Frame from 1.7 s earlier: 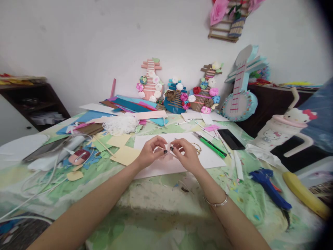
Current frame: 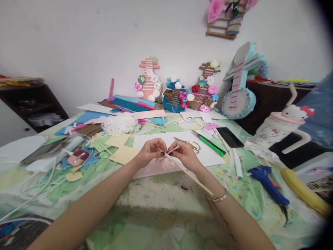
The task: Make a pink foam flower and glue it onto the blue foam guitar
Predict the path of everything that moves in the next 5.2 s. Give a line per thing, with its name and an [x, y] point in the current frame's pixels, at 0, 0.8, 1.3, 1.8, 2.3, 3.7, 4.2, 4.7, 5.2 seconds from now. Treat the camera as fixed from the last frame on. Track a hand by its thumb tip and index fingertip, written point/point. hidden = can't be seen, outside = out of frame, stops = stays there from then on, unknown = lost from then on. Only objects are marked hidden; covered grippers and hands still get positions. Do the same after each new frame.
pale pink foam flower: [168, 162] [163, 154] [163, 154] [163, 153] [160, 148] [169, 158] [171, 158] [172, 160] [174, 157]
wooden stick: [189, 174] [171, 151] [171, 149] [171, 148] [172, 146] [172, 138] [171, 137] [171, 137] [173, 134]
left hand: [166, 154]/[165, 150] [165, 148]/[161, 146] [166, 149]/[162, 146] [164, 149]/[162, 144] [160, 144]/[159, 141] [170, 152]/[169, 150] [170, 154]/[171, 152] [167, 154]/[169, 155] [166, 157]/[172, 157]
right hand: [167, 153]/[170, 153] [176, 156]/[176, 157] [181, 151]/[180, 155] [184, 149]/[178, 152] [184, 148]/[179, 150] [172, 152]/[177, 148] [173, 150]/[177, 146] [172, 150]/[175, 151] [173, 146]/[177, 147]

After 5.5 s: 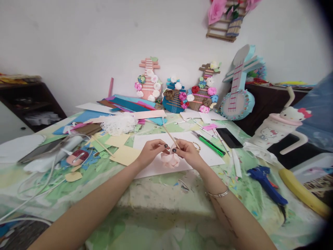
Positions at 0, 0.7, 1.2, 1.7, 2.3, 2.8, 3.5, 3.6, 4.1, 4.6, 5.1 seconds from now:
pale pink foam flower: [170, 159] [169, 158] [171, 156] [168, 158] [164, 160] [164, 161] [163, 160] [162, 160] [164, 157] [166, 158] [167, 159]
wooden stick: [171, 137] [169, 140] [172, 140] [168, 142] [170, 146] [170, 146] [170, 146] [170, 147] [169, 145] [169, 147] [171, 148]
left hand: [167, 147]/[168, 149] [171, 153]/[168, 152] [171, 151]/[168, 150] [171, 151]/[170, 149] [169, 150]/[167, 148] [169, 150]/[167, 145] [166, 144]/[166, 145] [166, 145]/[166, 145] [166, 147]/[166, 145] [167, 149]/[167, 146] [169, 152]/[168, 148]
right hand: [172, 150]/[175, 150] [169, 156]/[171, 149] [172, 152]/[174, 150] [171, 153]/[172, 151] [179, 148]/[175, 149] [178, 147]/[175, 149] stops

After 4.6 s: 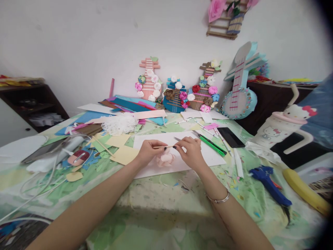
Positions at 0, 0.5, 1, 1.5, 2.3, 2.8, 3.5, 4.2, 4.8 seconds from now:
pale pink foam flower: [165, 158] [167, 159] [167, 158] [167, 156] [168, 153] [168, 153] [169, 153] [169, 152] [167, 149]

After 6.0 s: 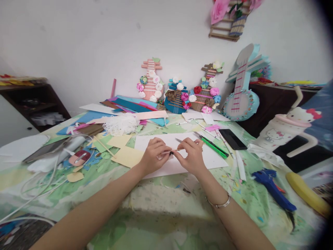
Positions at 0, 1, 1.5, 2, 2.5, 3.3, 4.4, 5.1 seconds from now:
pale pink foam flower: [170, 151] [170, 151] [169, 151] [169, 151] [169, 152] [168, 151] [169, 146] [166, 143]
left hand: [169, 152]/[171, 152] [168, 151]/[169, 151] [168, 153]/[169, 152] [167, 153]/[169, 152] [167, 152]/[169, 151] [169, 152]/[169, 151] [167, 149]/[168, 149] [164, 146]/[167, 149]
right hand: [174, 150]/[178, 151] [174, 149]/[179, 150] [175, 148]/[178, 151] [174, 149]/[178, 151] [174, 149]/[179, 151] [173, 148]/[178, 149] [174, 148]/[177, 147] [180, 147]/[176, 147]

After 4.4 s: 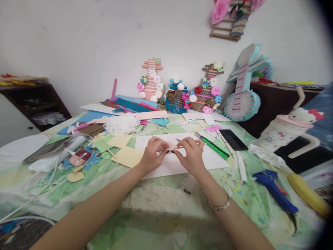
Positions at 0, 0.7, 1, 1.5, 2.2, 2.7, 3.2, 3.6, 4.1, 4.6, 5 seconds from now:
pale pink foam flower: [169, 147] [166, 144] [166, 141] [165, 140] [165, 140] [165, 140] [165, 141] [165, 141] [164, 141] [165, 147] [163, 148]
left hand: [167, 149]/[169, 149] [165, 146]/[168, 149] [164, 147]/[167, 150] [163, 146]/[167, 150] [163, 145]/[165, 150] [163, 145]/[164, 151] [164, 146]/[165, 152] [165, 146]/[165, 152] [165, 146]/[164, 151] [168, 153]/[168, 140] [164, 151]/[166, 139]
right hand: [174, 148]/[178, 147] [180, 147]/[177, 148] [178, 147]/[175, 148] [178, 148]/[173, 150] [177, 148]/[174, 149] [181, 145]/[179, 144] [183, 144]/[181, 143] [182, 144]/[180, 144] [176, 150]/[177, 149] [183, 144]/[181, 146] [190, 143]/[184, 145]

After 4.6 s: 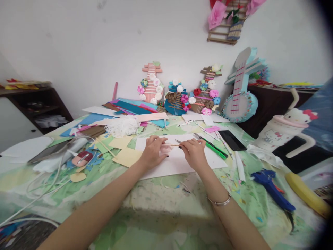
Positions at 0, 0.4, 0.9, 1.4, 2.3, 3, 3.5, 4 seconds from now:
pale pink foam flower: [164, 148] [163, 148] [162, 148] [167, 152] [167, 150] [167, 146] [158, 140] [159, 142]
wooden stick: [174, 145] [176, 144] [200, 153] [193, 144] stops
left hand: [167, 153]/[168, 140] [163, 152]/[165, 139] [162, 141]/[162, 140] [167, 155]/[167, 142] [168, 153]/[168, 143] [167, 145]/[167, 141] [158, 136]/[157, 135] [159, 137]/[158, 137]
right hand: [182, 144]/[180, 147] [188, 144]/[184, 146] [202, 145]/[196, 146] [167, 155]/[170, 144] [171, 153]/[170, 144] [176, 120]/[176, 119] unknown

